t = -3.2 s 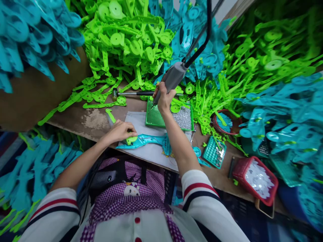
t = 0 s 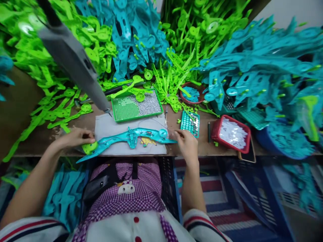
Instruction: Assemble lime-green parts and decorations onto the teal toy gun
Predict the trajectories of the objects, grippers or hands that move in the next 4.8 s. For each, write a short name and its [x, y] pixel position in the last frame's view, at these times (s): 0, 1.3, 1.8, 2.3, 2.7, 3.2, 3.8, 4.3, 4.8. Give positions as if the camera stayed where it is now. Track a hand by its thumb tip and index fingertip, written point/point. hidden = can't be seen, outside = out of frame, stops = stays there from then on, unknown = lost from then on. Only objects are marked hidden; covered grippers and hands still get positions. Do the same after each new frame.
teal toy gun body: [130, 136] [137, 135] [139, 134] [137, 136] [136, 136] [137, 133] [133, 134] [130, 134] [127, 136]
lime-green arm with disc: [78, 140] [91, 141] stops
lime-green arm with disc: hidden [171, 89] [179, 98] [184, 104] [184, 118] [178, 86] [178, 96] stops
lime-green arm with disc: [132, 92] [132, 92] [132, 92] [132, 92] [132, 92] [132, 92] [134, 90] [178, 126] [181, 130]
left hand: [97, 141]/[92, 143] [152, 145]/[153, 148] [158, 141]/[157, 145] [160, 128]/[160, 129] [156, 130]/[156, 133] [147, 135]/[148, 138] [149, 136]/[151, 140] [151, 138]/[153, 139] [148, 140]/[149, 141]
right hand: [171, 130]/[168, 129] [172, 104]/[171, 100] [180, 95]/[180, 98] [183, 104]/[186, 105] [182, 120]/[183, 118] [159, 93]/[157, 88] [136, 102]/[135, 98] [191, 134]/[188, 136] [183, 142]/[183, 144]

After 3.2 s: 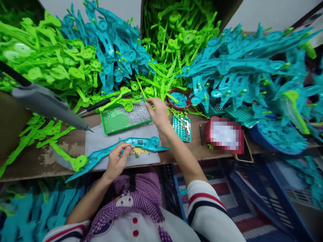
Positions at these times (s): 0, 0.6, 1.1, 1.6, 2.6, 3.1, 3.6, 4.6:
teal toy gun body: [119, 147] [117, 147] [117, 146] [115, 148] [113, 151] [110, 152] [118, 152] [118, 152]
lime-green arm with disc: [163, 94] [164, 104] stops
lime-green arm with disc: [120, 103] [119, 102] [165, 133] [169, 137] [154, 133] [152, 139] [152, 139] [157, 132]
thin black wire: hidden hidden [134, 135] [134, 135] [134, 135] [133, 139] [138, 135] [151, 143]
left hand: [132, 146]/[135, 149] [136, 147]/[139, 150] [141, 148]/[144, 148] [138, 150]/[140, 151] [135, 154]/[137, 155] [131, 141]/[134, 140] [131, 135]/[131, 139] [150, 144]/[150, 144]
right hand: [144, 103]/[143, 98] [122, 114]/[120, 110] [178, 140]/[177, 142] [172, 149]/[173, 150] [144, 143]/[149, 140] [126, 156]/[127, 149] [146, 131]/[146, 132] [150, 143]/[149, 143]

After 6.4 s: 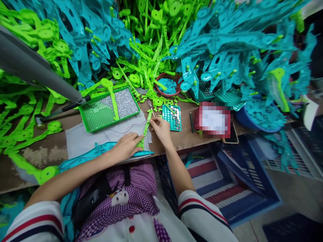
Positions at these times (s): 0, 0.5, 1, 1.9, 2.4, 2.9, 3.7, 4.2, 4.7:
thin black wire: [129, 128] [128, 129] [127, 129] [126, 128] [127, 129] [116, 133] [112, 134] stops
left hand: [142, 148]/[144, 137] [140, 151]/[143, 140] [140, 151]/[143, 140] [140, 150]/[144, 141] [140, 151]/[143, 140] [143, 127]/[142, 127] [139, 136]/[140, 136] [144, 135]/[139, 138] [144, 135]/[139, 138]

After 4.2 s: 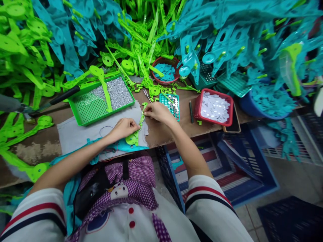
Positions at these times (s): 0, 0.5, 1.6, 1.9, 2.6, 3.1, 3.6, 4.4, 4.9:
left hand: [139, 127]/[135, 130] [140, 127]/[135, 130] [138, 127]/[139, 122] [138, 127]/[143, 123] [139, 127]/[144, 118] [139, 127]/[146, 118] [139, 127]/[142, 123] [138, 127]/[141, 127] [138, 128]/[142, 126]
right hand: [145, 113]/[143, 114] [145, 114]/[143, 114] [148, 123]/[145, 123] [144, 124]/[141, 122] [143, 122]/[141, 119] [144, 122]/[142, 120] [145, 128]/[138, 123] [142, 123]/[139, 123] [142, 122]/[140, 123]

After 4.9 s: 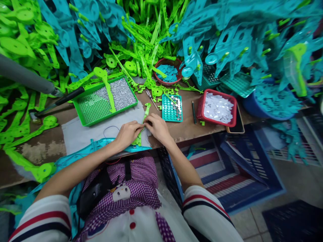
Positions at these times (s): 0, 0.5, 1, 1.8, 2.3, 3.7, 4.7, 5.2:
thin black wire: [112, 129] [111, 129] [111, 130] [108, 134] [107, 133] [108, 135] [101, 136] [102, 136]
left hand: [141, 128]/[145, 127] [141, 129]/[146, 127] [137, 134]/[140, 134] [136, 135]/[141, 128] [135, 135]/[142, 130] [134, 138]/[140, 138] [125, 139]/[134, 137] [119, 146]/[128, 143]
right hand: [145, 123]/[143, 124] [148, 128]/[141, 124] [141, 125]/[141, 127] [143, 125]/[139, 126] [142, 124]/[140, 126] [139, 125]/[140, 126] [137, 133]/[140, 126] [138, 133]/[140, 127]

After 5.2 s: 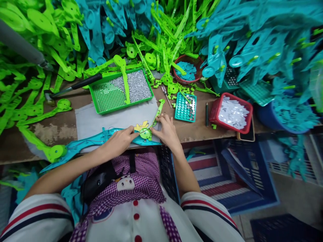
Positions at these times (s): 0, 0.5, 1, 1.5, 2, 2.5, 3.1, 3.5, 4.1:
left hand: [130, 137]/[138, 136] [128, 131]/[136, 138] [128, 134]/[136, 137] [129, 133]/[136, 136] [132, 131]/[136, 136] [122, 144]/[137, 136] [125, 142]/[136, 135] [131, 143]/[141, 134] [150, 133]/[162, 118]
right hand: [150, 128]/[152, 122] [150, 128]/[152, 121] [151, 127]/[152, 121] [151, 127]/[152, 121] [151, 127]/[152, 121] [150, 127]/[152, 121] [149, 127]/[151, 121] [150, 127]/[152, 119] [150, 127]/[156, 116]

